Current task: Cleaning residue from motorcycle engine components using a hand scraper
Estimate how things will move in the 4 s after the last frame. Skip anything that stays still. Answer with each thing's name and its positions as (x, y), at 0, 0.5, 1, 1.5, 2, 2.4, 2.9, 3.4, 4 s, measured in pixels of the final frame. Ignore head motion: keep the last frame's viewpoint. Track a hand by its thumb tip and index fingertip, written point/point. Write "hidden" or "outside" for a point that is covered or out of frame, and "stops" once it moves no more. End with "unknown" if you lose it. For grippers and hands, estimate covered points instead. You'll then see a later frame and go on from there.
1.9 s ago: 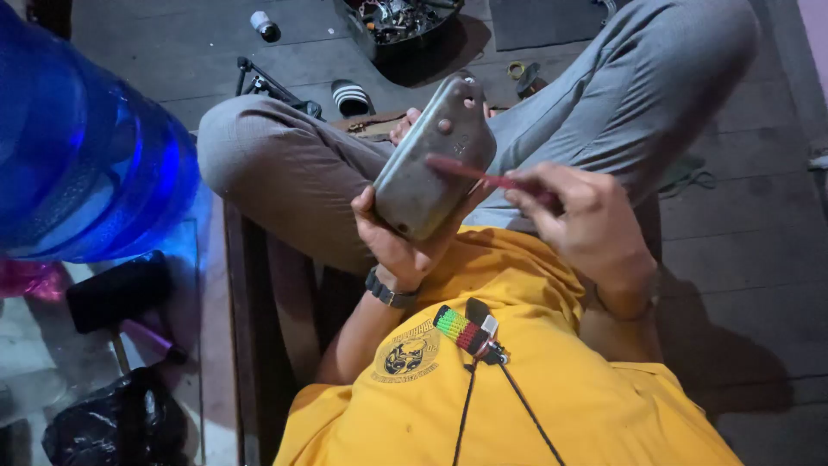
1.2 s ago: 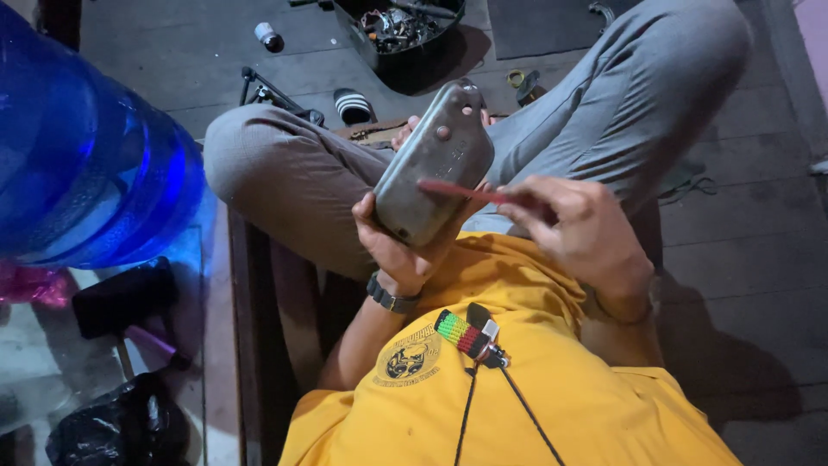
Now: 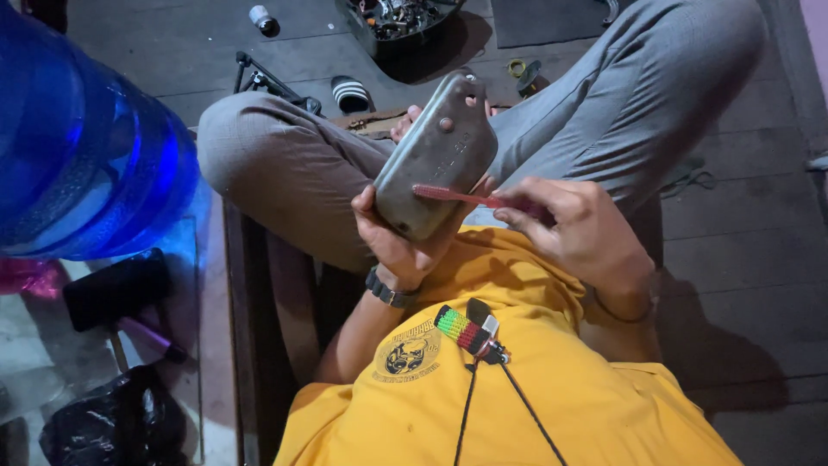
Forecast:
red toothbrush: (480, 201) (481, 204) (470, 210) (466, 204) (464, 202) (476, 184) (475, 187) (472, 188) (468, 207)
left hand: (373, 188)/(416, 131) (369, 189)/(407, 121) (359, 185)/(429, 141) (369, 191)/(407, 126) (371, 189)/(418, 143) (352, 175)/(424, 123) (372, 192)/(402, 121) (373, 188)/(426, 141) (369, 191)/(411, 132)
right hand: (494, 219)/(497, 208) (495, 223)/(498, 208) (486, 226)/(485, 210) (485, 226)/(484, 198) (483, 223)/(477, 197) (494, 202)/(495, 183) (489, 205)/(490, 185) (495, 209)/(477, 180) (494, 234)/(471, 200)

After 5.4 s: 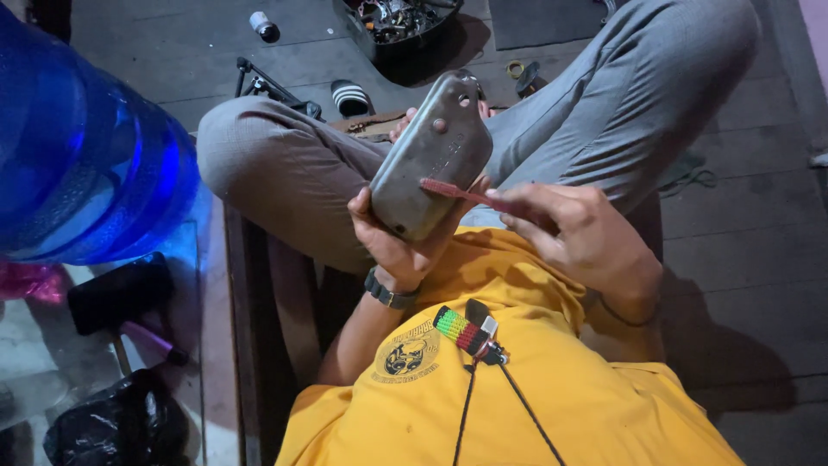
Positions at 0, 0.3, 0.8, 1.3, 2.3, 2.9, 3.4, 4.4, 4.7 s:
red toothbrush: (485, 201) (499, 180) (492, 186) (484, 193) (495, 180) (503, 171) (489, 190) (501, 170) (489, 188)
right hand: (509, 227)/(490, 199) (515, 208)/(508, 179) (508, 213)/(497, 186) (500, 219)/(488, 191) (510, 206)/(501, 177) (518, 198)/(511, 167) (501, 211)/(489, 187) (518, 195)/(511, 165) (502, 216)/(490, 184)

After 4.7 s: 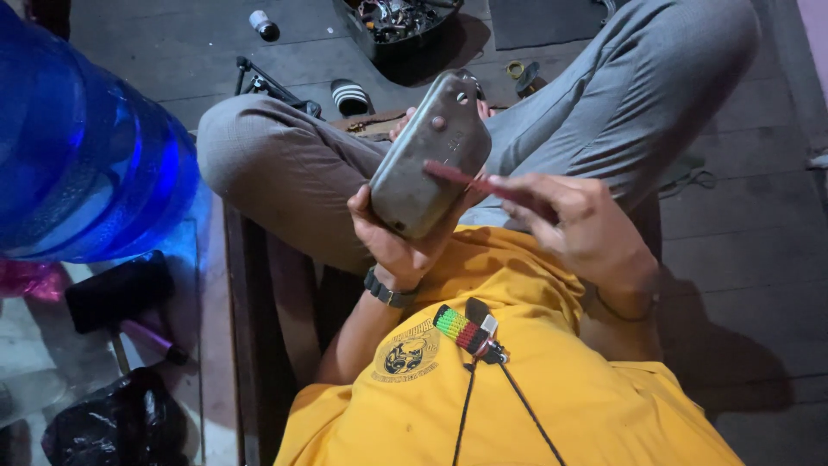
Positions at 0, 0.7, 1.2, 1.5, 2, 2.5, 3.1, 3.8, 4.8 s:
red toothbrush: (489, 188) (493, 180) (490, 184) (492, 186) (502, 165) (496, 177) stops
right hand: (502, 216)/(490, 184) (507, 205)/(497, 180) (503, 207)/(496, 183) (506, 212)/(497, 185) (521, 194)/(510, 162) (510, 203)/(502, 175) stops

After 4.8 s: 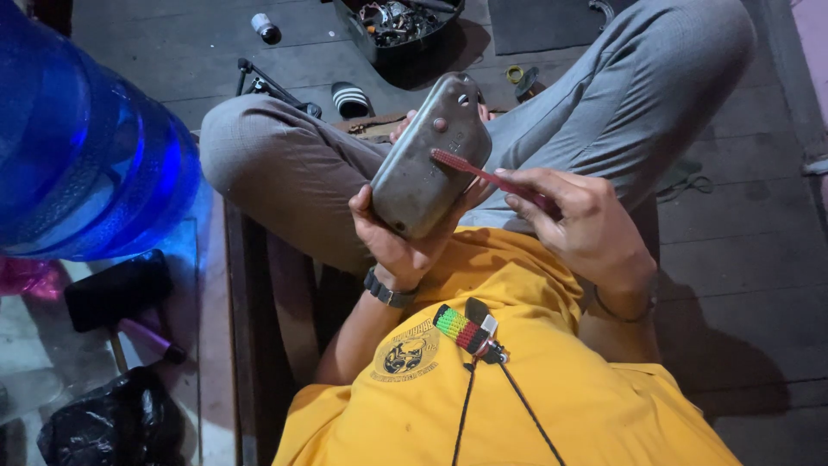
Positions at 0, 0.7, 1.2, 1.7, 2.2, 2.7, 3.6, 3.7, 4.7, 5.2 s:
red toothbrush: (494, 180) (493, 187) (496, 180) (496, 179) (484, 194) (498, 171) (502, 171) (492, 185) (490, 179) (510, 155)
right hand: (507, 203)/(499, 177) (506, 212)/(497, 184) (509, 206)/(503, 179) (507, 205)/(498, 177) (496, 215)/(487, 191) (512, 194)/(504, 170) (514, 196)/(509, 171) (504, 213)/(492, 184) (506, 202)/(496, 174) (522, 182)/(518, 153)

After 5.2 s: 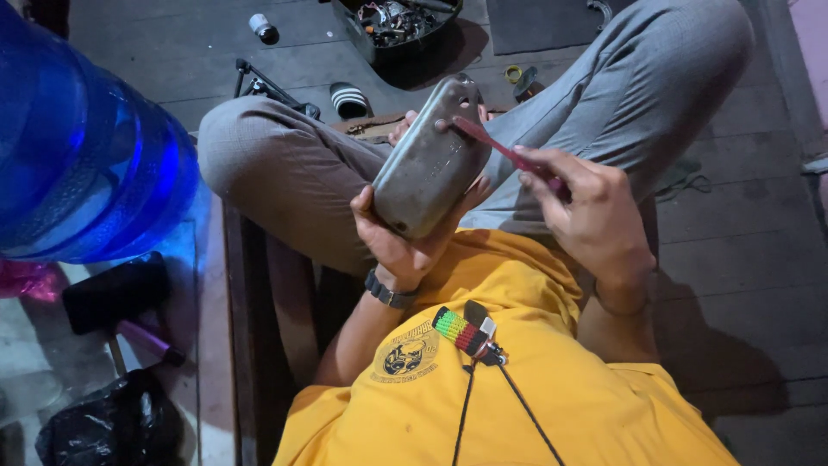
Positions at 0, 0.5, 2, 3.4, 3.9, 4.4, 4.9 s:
red toothbrush: (510, 155) (496, 182) (495, 177) (500, 168) (488, 188) stops
right hand: (522, 182)/(518, 153) (510, 206)/(501, 180) (508, 202)/(501, 173) (512, 193)/(507, 166) (502, 212)/(492, 187) stops

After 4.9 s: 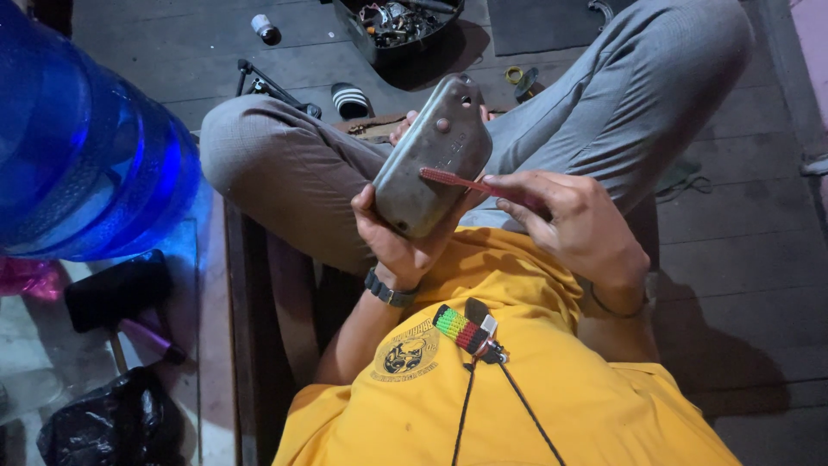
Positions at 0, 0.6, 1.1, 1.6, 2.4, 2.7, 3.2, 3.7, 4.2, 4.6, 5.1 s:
red toothbrush: (484, 189) (487, 188) (487, 186) (489, 186) stops
right hand: (500, 209)/(488, 185) (507, 211)/(490, 186) (499, 208)/(492, 181) (503, 208)/(491, 181) (509, 198)/(500, 170) (506, 202)/(496, 173) (509, 200)/(503, 173) (501, 207)/(491, 182) (508, 201)/(499, 174) stops

